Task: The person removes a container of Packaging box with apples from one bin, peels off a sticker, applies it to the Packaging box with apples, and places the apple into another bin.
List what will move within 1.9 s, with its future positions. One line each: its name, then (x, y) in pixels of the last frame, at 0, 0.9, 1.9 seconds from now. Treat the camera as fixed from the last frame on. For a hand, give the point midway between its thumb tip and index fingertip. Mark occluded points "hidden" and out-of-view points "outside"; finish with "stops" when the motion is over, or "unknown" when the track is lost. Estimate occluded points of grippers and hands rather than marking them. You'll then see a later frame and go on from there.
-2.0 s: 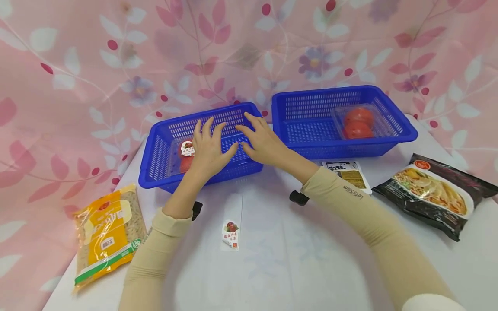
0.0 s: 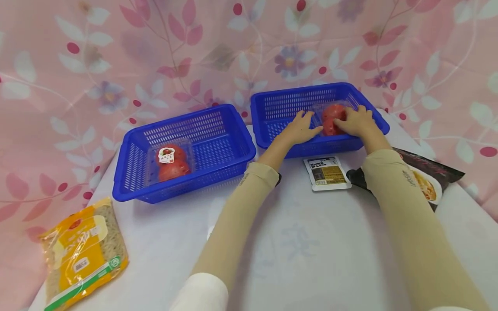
right hand: (340, 113) (330, 116) (330, 116)

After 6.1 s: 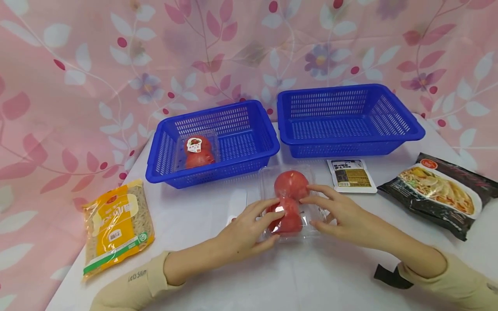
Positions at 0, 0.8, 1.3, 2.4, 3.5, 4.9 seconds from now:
white sticker with fruit picture: (232, 234) (232, 234) (232, 234) (232, 234) (238, 228) (273, 233)
white sticker backing strip: (237, 208) (237, 208) (237, 208) (236, 222) (237, 216) (269, 207)
left hand: (281, 226) (277, 228) (267, 229) (241, 225) (243, 211) (281, 211)
right hand: (306, 215) (304, 219) (306, 217) (297, 241) (296, 240) (285, 217)

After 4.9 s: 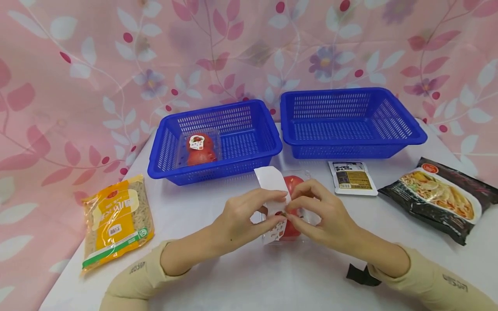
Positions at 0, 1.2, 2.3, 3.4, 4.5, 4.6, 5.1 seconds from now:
white sticker with fruit picture: (278, 226) (289, 222) (290, 213) (293, 195) stops
white sticker backing strip: (272, 203) (256, 206) (232, 220) (230, 208) stops
left hand: (282, 210) (260, 223) (237, 227) (268, 207) (286, 215) (285, 216) (283, 219)
right hand: (287, 216) (291, 211) (298, 206) (299, 187) (294, 190) stops

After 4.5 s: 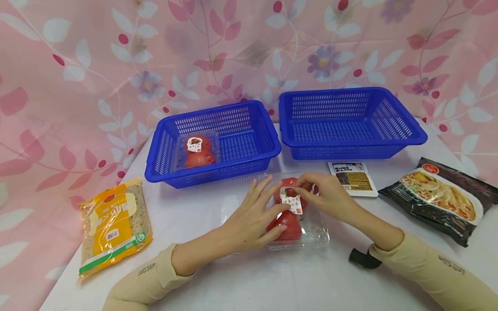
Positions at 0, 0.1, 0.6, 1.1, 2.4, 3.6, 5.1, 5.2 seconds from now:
clear plastic box of red apples: (292, 211) (292, 211) (292, 211) (292, 211) (291, 211) (287, 207) (237, 133) (235, 131)
white sticker with fruit picture: (291, 200) (291, 200) (290, 200) (290, 200) (290, 199) (288, 194) (241, 123) (237, 118)
left hand: (285, 218) (285, 219) (282, 222) (279, 225) (286, 223) (280, 227) (236, 147) (231, 140)
right hand: (294, 193) (294, 193) (294, 191) (293, 194) (292, 202) (297, 197) (246, 129) (242, 125)

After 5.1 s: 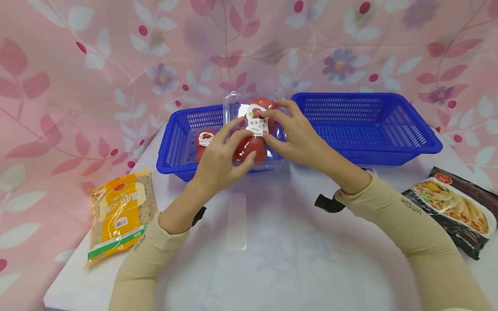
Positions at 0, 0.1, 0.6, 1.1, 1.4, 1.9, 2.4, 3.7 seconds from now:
clear plastic box of red apples: (254, 130) (251, 127) (249, 120) (249, 129) (249, 135) (248, 139) stops
white sticker with fruit picture: (257, 120) (253, 115) (250, 106) (250, 120) (250, 124) (250, 129) (251, 132) (250, 134)
left hand: (251, 144) (246, 136) (243, 121) (242, 130) (242, 132) (243, 137) (247, 140) (240, 144)
right hand: (261, 127) (258, 122) (255, 113) (257, 123) (258, 127) (254, 134) (254, 135) (254, 139)

